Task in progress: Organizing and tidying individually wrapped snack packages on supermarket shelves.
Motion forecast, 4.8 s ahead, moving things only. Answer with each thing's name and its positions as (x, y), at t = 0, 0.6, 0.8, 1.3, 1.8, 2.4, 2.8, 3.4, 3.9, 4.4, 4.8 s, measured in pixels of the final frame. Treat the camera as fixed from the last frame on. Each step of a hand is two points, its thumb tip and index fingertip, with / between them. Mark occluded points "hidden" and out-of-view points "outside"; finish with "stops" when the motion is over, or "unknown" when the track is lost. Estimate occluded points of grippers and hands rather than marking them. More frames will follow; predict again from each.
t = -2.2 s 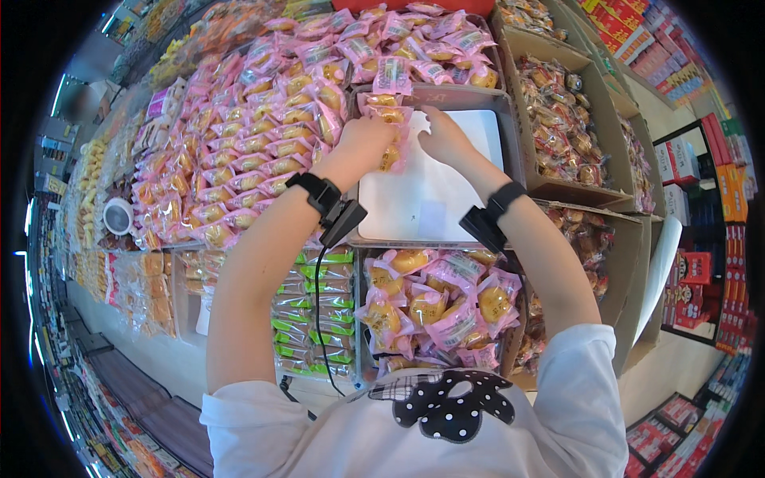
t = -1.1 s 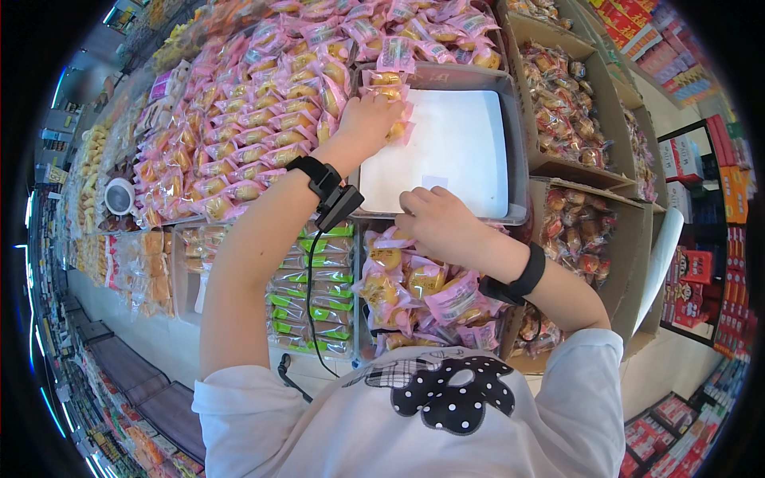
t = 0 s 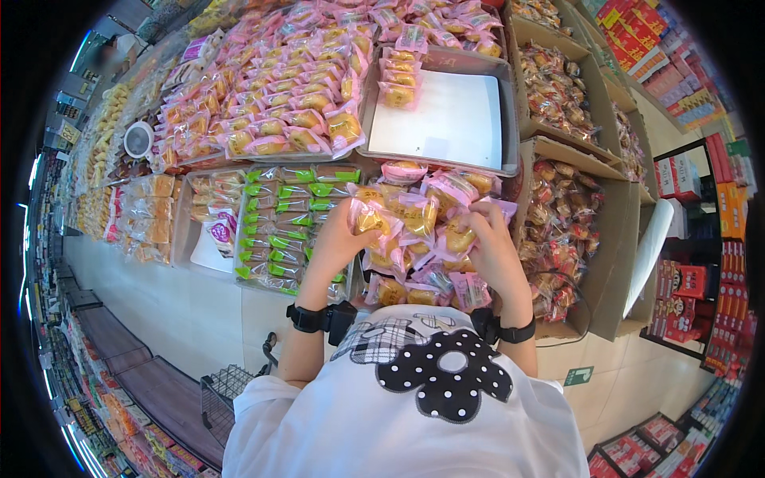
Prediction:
pink-wrapped pastry: (374, 222) (380, 251) (393, 236) (398, 209) (420, 223) (423, 235) (419, 220) (423, 237) (440, 199) (415, 100) (410, 98)
pink-wrapped pastry: (464, 233) (476, 231) (462, 256) (428, 228) (428, 245) (437, 250) (429, 241) (423, 264) (431, 228) (411, 119) (407, 114)
left hand: (375, 234)/(361, 204) (376, 243)/(370, 220) (386, 228)/(384, 206) (414, 227)/(395, 195) (423, 264)/(405, 205) (427, 259)/(418, 215) (420, 249)/(398, 201) (424, 267)/(403, 207) (419, 241)/(416, 165) (402, 134)/(404, 96) (392, 130)/(394, 97)
right hand: (467, 249)/(463, 223) (465, 243)/(494, 235) (455, 274)/(479, 252) (461, 233)/(471, 200) (443, 265)/(461, 207) (436, 267)/(451, 201) (458, 244)/(457, 222) (448, 260)/(469, 212) (448, 231)/(469, 172) (418, 129)/(430, 104) (406, 131)/(417, 96)

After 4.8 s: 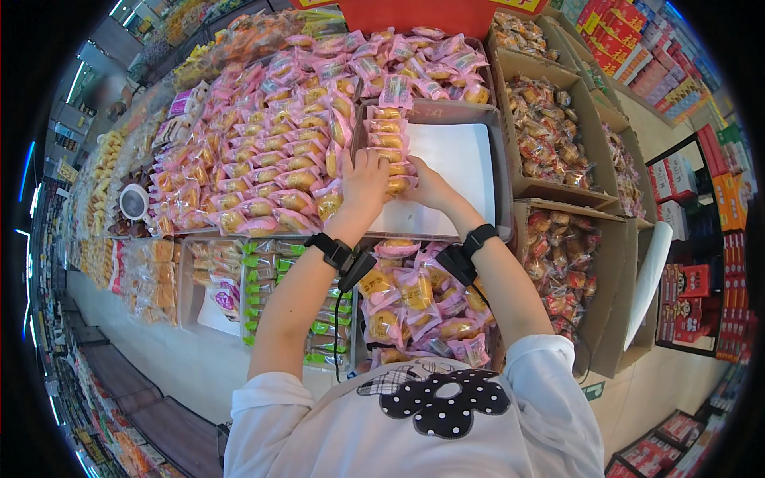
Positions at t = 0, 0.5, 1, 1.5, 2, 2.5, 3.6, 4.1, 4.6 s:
pink-wrapped pastry: (398, 170) (398, 172) (380, 171) stops
pink-wrapped pastry: (396, 185) (395, 188) (392, 194) (381, 190) stops
pink-wrapped pastry: (377, 286) (377, 286) (377, 286) (377, 286) (369, 291) (393, 217) (391, 204) stops
pink-wrapped pastry: hidden hidden hidden hidden hidden (440, 277) (449, 222) (395, 224) (399, 223)
left hand: (383, 196)/(382, 162) (373, 185)/(386, 159) (393, 222)/(391, 194) (364, 286)/(354, 264) (374, 301)/(360, 282) (394, 229)/(381, 205) (387, 209)/(388, 192) (376, 203)/(383, 190) (387, 220)/(391, 217)
right hand: (397, 195)/(406, 155) (397, 201)/(413, 155) (403, 199)/(412, 160) (394, 173)/(412, 157) (395, 179)/(410, 163) (424, 278)/(440, 271) (460, 236)/(470, 193) (412, 220)/(413, 205) (416, 217)/(425, 203)

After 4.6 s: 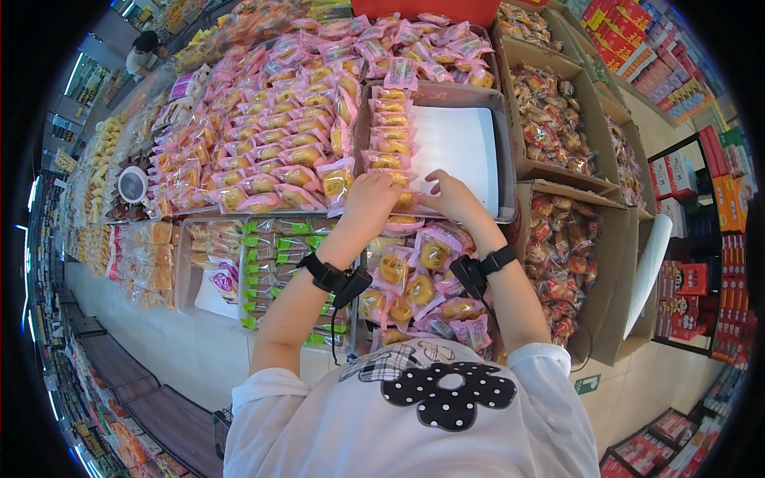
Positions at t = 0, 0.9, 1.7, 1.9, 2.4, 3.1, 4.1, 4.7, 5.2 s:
pink-wrapped pastry: (392, 268) (392, 268) (392, 268) (392, 268) (392, 268) (392, 268) (390, 259) (382, 268) (417, 293)
pink-wrapped pastry: hidden hidden hidden hidden (481, 265) (481, 265) (503, 286) (485, 296) (493, 316)
left hand: (391, 197)/(395, 194) (365, 214)/(371, 199) (326, 252)/(329, 240) (333, 255)/(335, 242) (338, 288)/(340, 272) (374, 317)/(369, 279) (398, 271)/(381, 248) (385, 284)/(371, 254) (409, 319)/(391, 265)
right hand: (419, 195)/(428, 183) (397, 138)/(391, 143) (434, 93)/(419, 104) (423, 87)/(410, 95) outside (451, 315)/(444, 290) (533, 266)/(510, 258) (522, 279)/(499, 271) (510, 301)/(501, 273)

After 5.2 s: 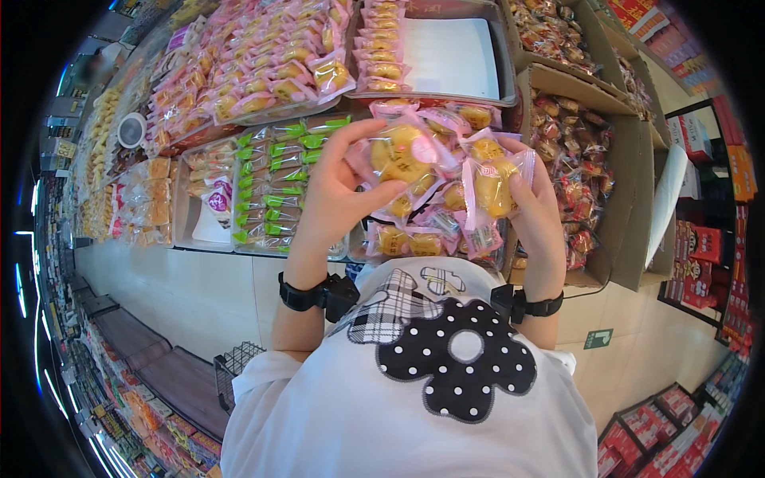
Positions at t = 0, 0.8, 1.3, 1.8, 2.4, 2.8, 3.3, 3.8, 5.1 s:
pink-wrapped pastry: (400, 154) (398, 135) (379, 147) (371, 131) (355, 143) (374, 150) (425, 138) (453, 79) (417, 80)
pink-wrapped pastry: (494, 189) (528, 165) (485, 174) (520, 128) (419, 152) (416, 167) (433, 176) (445, 93) (415, 88)
left hand: (394, 186)/(371, 126) (415, 180)/(380, 111) (399, 188)/(352, 120) (384, 176)/(334, 117) (376, 157)/(358, 106) (388, 160)/(359, 112) (447, 213)/(392, 130) (438, 133)/(428, 77) (378, 112)/(378, 93)
right hand: (510, 166)/(498, 143) (548, 121)/(524, 108) (485, 102)/(457, 92) (524, 90)/(494, 78) (446, 129)/(434, 109) (448, 136)/(428, 130) (479, 149)/(446, 122) (458, 132)/(460, 79) (423, 94)/(424, 79)

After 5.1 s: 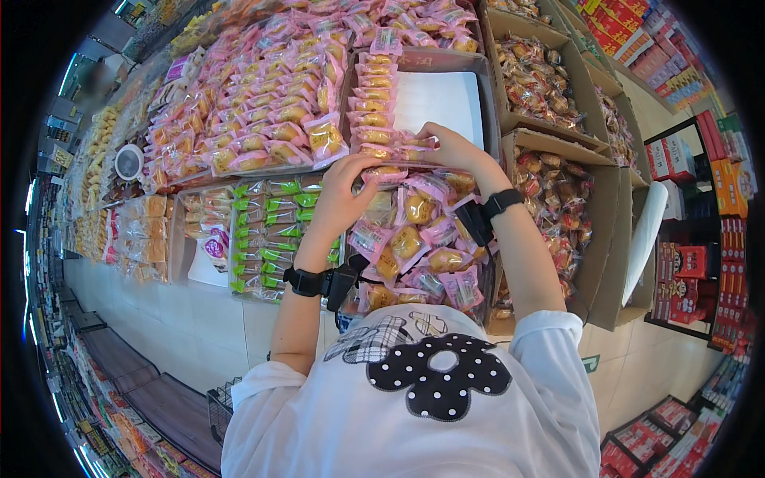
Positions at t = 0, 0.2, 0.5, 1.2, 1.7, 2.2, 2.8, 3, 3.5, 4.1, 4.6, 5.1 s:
pink-wrapped pastry: (405, 245) (405, 245) (405, 245) (404, 248) (391, 238) (417, 111) (420, 126) (420, 125) (422, 133) (418, 126) stops
left hand: (375, 180)/(376, 161) (370, 189)/(370, 171) (362, 203)/(362, 188) (408, 263)/(410, 209) (391, 258)/(389, 208) (410, 101)/(401, 104) (418, 119)/(404, 109) (412, 123)/(409, 108) (403, 131)/(407, 125) (389, 127)/(401, 115) (388, 213)/(395, 194) (437, 237)/(437, 205)
right hand: (417, 156)/(419, 139) (415, 152)/(419, 134) (411, 152)/(418, 136) (422, 137)/(416, 133) (422, 130)/(415, 139) (414, 143)/(417, 118) (441, 123)/(447, 120) (438, 131)/(439, 126) (435, 137)/(437, 130) (430, 137)/(420, 118) (469, 188)/(461, 165) (465, 241)/(475, 203)

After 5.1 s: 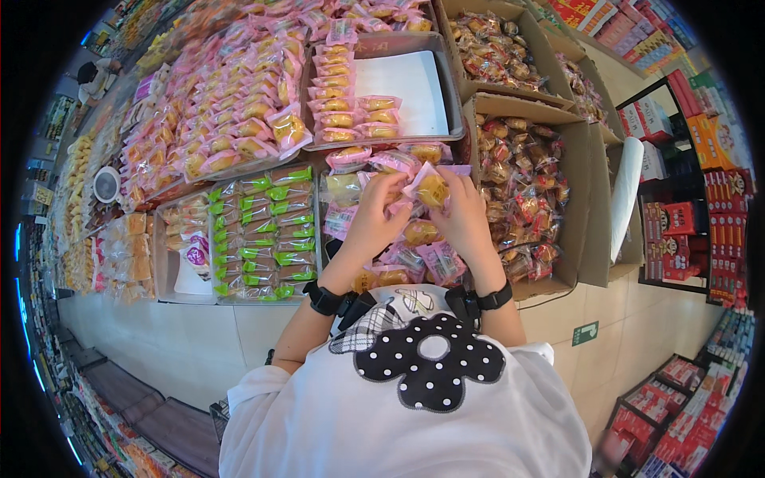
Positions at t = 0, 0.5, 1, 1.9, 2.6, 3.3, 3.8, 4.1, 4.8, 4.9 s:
pink-wrapped pastry: (393, 194) (384, 199) (356, 199) (358, 59) (376, 84) (376, 87) (378, 89) (378, 88) (371, 71) (371, 71)
pink-wrapped pastry: (421, 232) (421, 232) (421, 230) (392, 82) (385, 99) (379, 98) (373, 89) stops
pink-wrapped pastry: (430, 189) (425, 201) (405, 187) stops
left hand: (409, 210)/(405, 178) (404, 214)/(394, 187) (360, 207)/(354, 182) (357, 70)/(348, 54) (361, 92)/(371, 81) (362, 94)/(379, 82) (366, 96)/(378, 82) (366, 96)/(378, 82) (363, 99)/(369, 79) (362, 142)/(364, 125)
right hand: (439, 212)/(443, 171) (431, 224)/(436, 179) (425, 243)/(425, 212) (401, 93)/(404, 76) (401, 108)/(396, 79) (390, 104)/(387, 80) (393, 86)/(371, 100) (397, 80)/(375, 93) (429, 110)/(421, 99) (430, 151)/(424, 137)

